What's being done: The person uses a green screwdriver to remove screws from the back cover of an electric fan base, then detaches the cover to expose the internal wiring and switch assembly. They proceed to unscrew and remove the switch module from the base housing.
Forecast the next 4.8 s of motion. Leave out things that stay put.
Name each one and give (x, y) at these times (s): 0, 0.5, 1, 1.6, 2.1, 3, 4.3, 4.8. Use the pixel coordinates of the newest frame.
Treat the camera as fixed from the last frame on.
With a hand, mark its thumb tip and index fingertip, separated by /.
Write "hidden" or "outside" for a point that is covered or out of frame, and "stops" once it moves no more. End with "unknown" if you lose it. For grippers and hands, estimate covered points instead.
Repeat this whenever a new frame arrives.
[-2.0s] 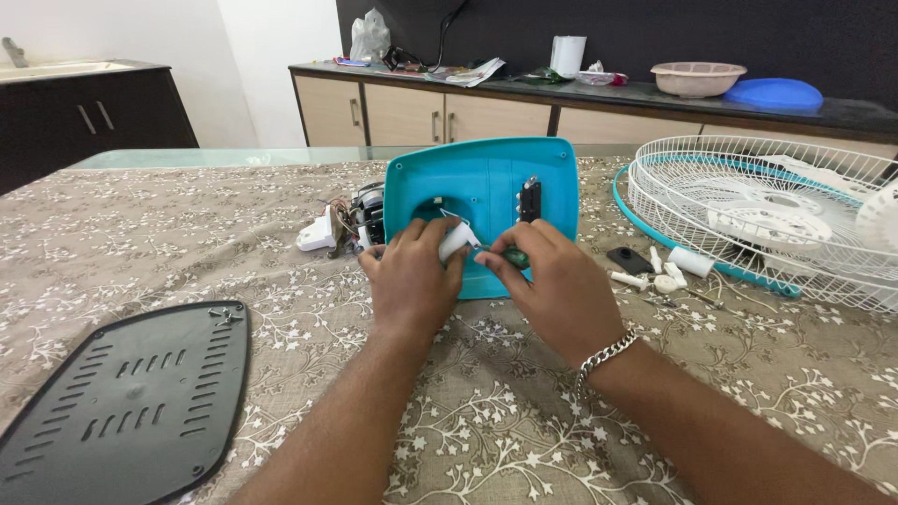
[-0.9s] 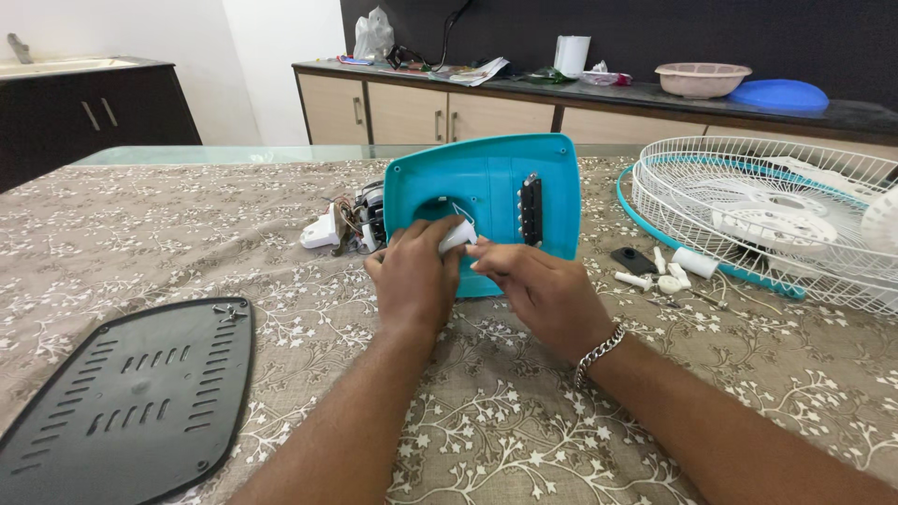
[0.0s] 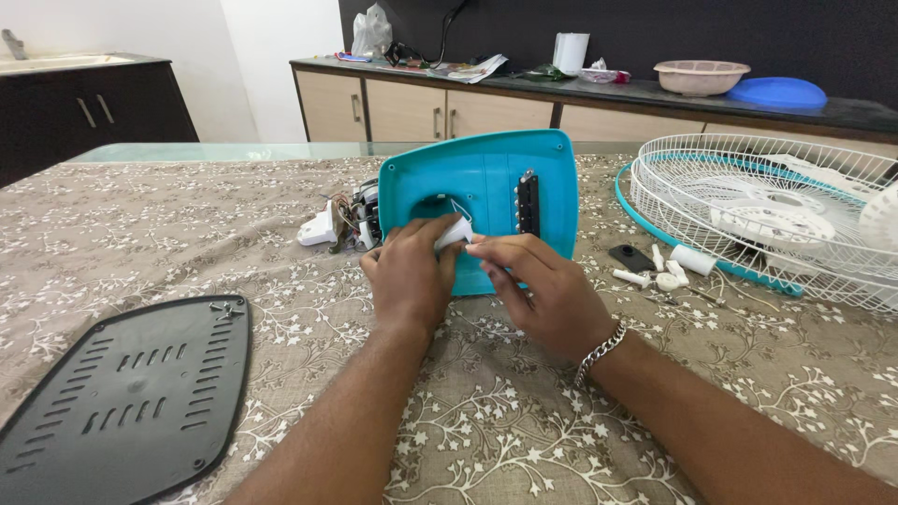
green screwdriver: hidden hidden hidden (526, 239) (516, 248) (513, 247) (517, 246) (493, 244)
white cylindrical capacitor with wires: (452, 234) (452, 235) (453, 233) (455, 237) (454, 239) (451, 241) (466, 241) (463, 279)
left hand: (456, 246)/(453, 219) (455, 249)/(455, 219) (454, 250)/(455, 219) (463, 250)/(453, 222) (454, 252)/(453, 224) (453, 253)/(447, 225) (474, 252)/(474, 218) (470, 299)/(459, 274)
right hand: (489, 276)/(472, 255) (487, 284)/(476, 267) (483, 286)/(465, 266) (494, 241)/(506, 245) (474, 259)/(477, 245) (473, 254)/(472, 246) (491, 249)/(494, 243) (462, 250)/(472, 245)

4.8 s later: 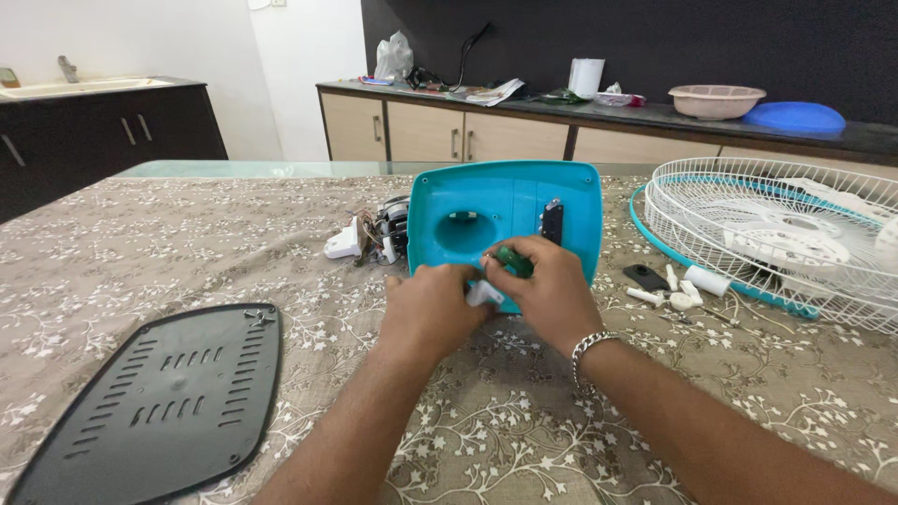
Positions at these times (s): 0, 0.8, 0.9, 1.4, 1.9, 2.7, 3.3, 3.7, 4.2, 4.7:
green screwdriver: (512, 261) (450, 270) (458, 268) (496, 264) (554, 283) (505, 305) (613, 301) (630, 240) (625, 184) (591, 216)
teal fan base housing: (505, 234) (505, 234) (505, 234) (505, 234) (505, 234) (505, 232) (491, 241) (481, 235) (505, 232) (494, 239)
white cylindrical capacitor with wires: (483, 293) (477, 328) (477, 328) (477, 328) (477, 328) (482, 333) (601, 337) (624, 328) stops
small metal screw: hidden (394, 280) (365, 298) (252, 370) (279, 360) stops
left hand: (489, 313)/(478, 288) (380, 296)/(384, 283) (335, 310)/(335, 300) (244, 373)/(253, 355) (343, 273)/(330, 252) (422, 268)/(411, 255) (431, 261)/(403, 248) (444, 205)/(411, 167) (563, 229)/(560, 196) (549, 216)/(544, 199)
right hand: (482, 266)/(492, 261) (426, 288)/(421, 298) (431, 291)/(425, 292) (477, 281)/(475, 285) (535, 297)/(544, 295) (480, 314)/(500, 318) (585, 315)/(599, 319) (628, 210)/(599, 237) (608, 186)/(611, 184) (570, 217)/(587, 211)

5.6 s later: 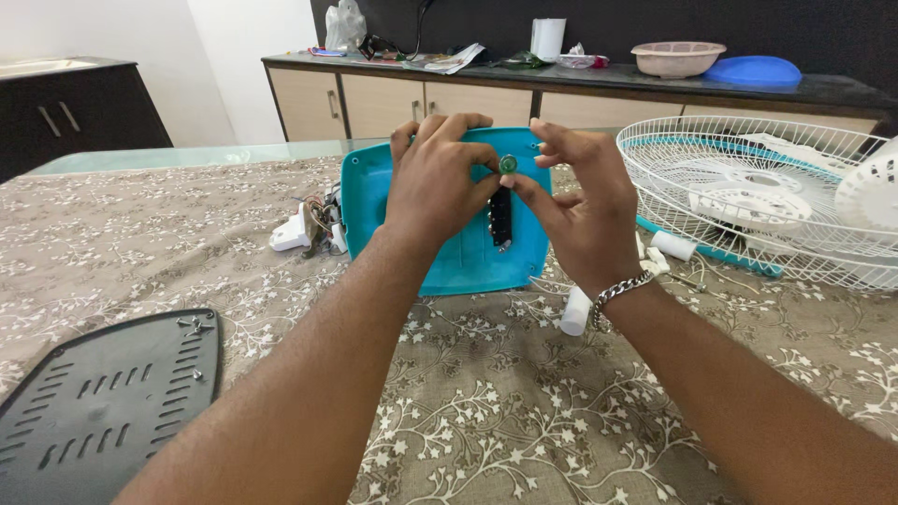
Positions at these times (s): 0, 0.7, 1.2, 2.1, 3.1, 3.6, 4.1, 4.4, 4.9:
green screwdriver: (508, 164) (531, 175) (541, 178) (521, 176) (536, 170) (530, 178) (516, 175) (527, 177) (525, 175)
left hand: (496, 183)/(494, 175) (514, 188)/(505, 161) (505, 183)/(504, 170) (510, 186)/(505, 174) (507, 196)/(500, 170) (507, 197)/(499, 169) (504, 194)/(499, 170) (507, 196)/(500, 170) (507, 189)/(500, 169)
right hand: (507, 184)/(528, 132) (525, 185)/(528, 166) (528, 186)/(537, 167) (529, 199)/(522, 160) (535, 183)/(532, 148) (536, 195)/(529, 159) (526, 198)/(523, 171) (534, 194)/(530, 162) (537, 193)/(527, 165)

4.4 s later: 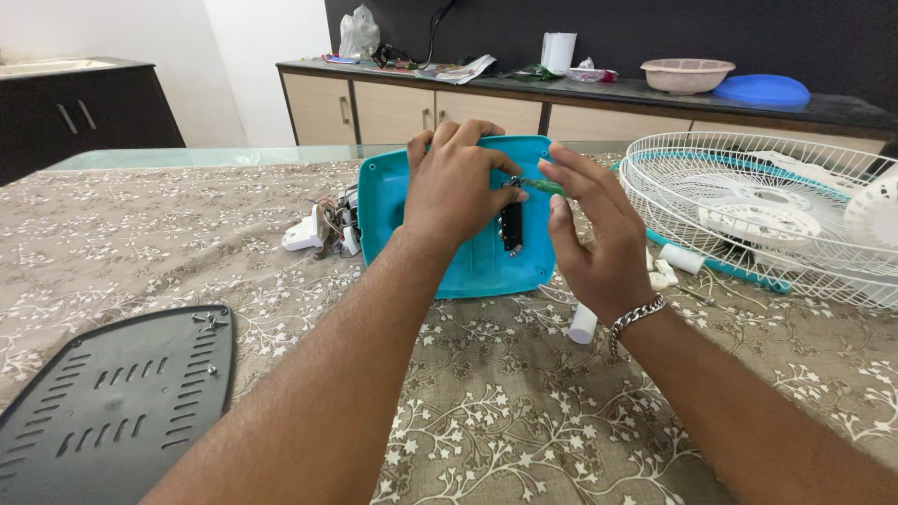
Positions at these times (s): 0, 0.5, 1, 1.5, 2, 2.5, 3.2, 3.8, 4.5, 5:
green screwdriver: (543, 185) (541, 183) (580, 182) (582, 190) (566, 201) (555, 224) (543, 238) (546, 241) (567, 212) (606, 170)
small metal screw: (515, 180) (515, 180) (514, 180) (513, 180) (512, 180) (513, 180) (469, 133) (214, 359) (208, 370) (208, 370)
left hand: (520, 204)/(514, 178) (521, 196)/(514, 177) (505, 188)/(519, 181) (507, 190)/(515, 174) (508, 190)/(515, 178) (514, 189)/(512, 178) (471, 136)/(457, 130) (217, 357)/(201, 352) (314, 222)/(291, 220) (516, 242)/(482, 205)
right hand: (549, 203)/(547, 171) (552, 202)/(543, 174) (581, 175)/(609, 148) (566, 195)/(574, 166) (552, 207)/(554, 180) (537, 223)/(540, 198) (523, 235)/(529, 219) (526, 239)/(531, 223) (548, 208)/(547, 211) (611, 179)/(607, 190)

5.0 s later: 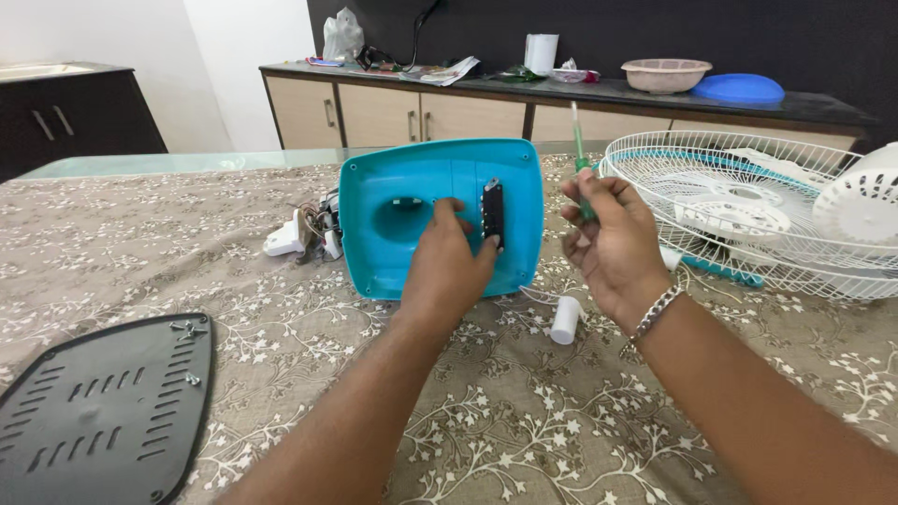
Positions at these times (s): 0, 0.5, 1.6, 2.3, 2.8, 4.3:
green screwdriver: (582, 168) (520, 276) (525, 301) (527, 293) (524, 292) (509, 263)
left hand: (496, 241)/(463, 205) (499, 237)/(482, 226) stops
right hand: (587, 177)/(584, 188) (530, 258)/(503, 264) (521, 278)/(507, 299) (526, 268)/(504, 289) (527, 270)/(505, 291) (517, 267)/(521, 271)

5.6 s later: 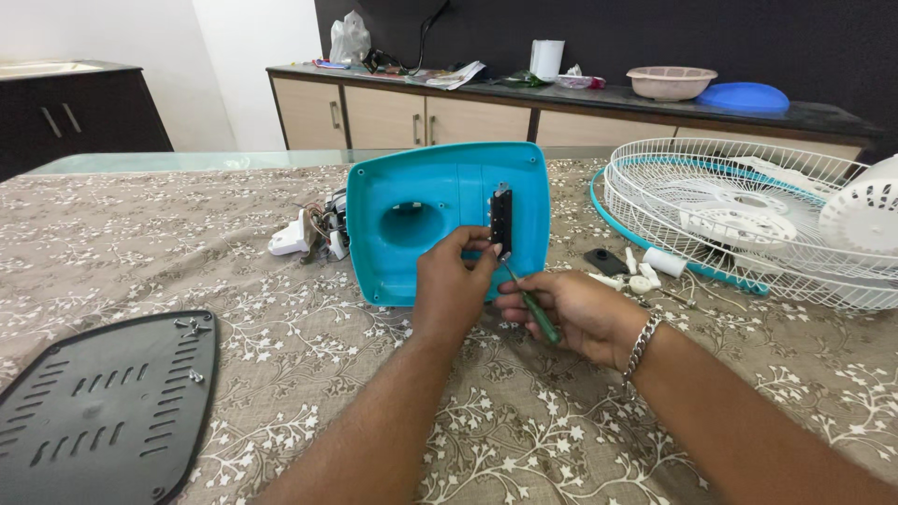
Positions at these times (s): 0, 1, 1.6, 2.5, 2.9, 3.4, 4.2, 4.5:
green screwdriver: (532, 304) (515, 264) (520, 271) (530, 303) (535, 299) (537, 301) (512, 267) (513, 266)
right hand: (525, 278)/(502, 292) (528, 280)/(529, 269) (522, 279)/(520, 270) (514, 275)/(509, 279) (521, 268)/(506, 284) (520, 267)/(508, 277) (518, 285)/(528, 274) (519, 283)/(526, 269)

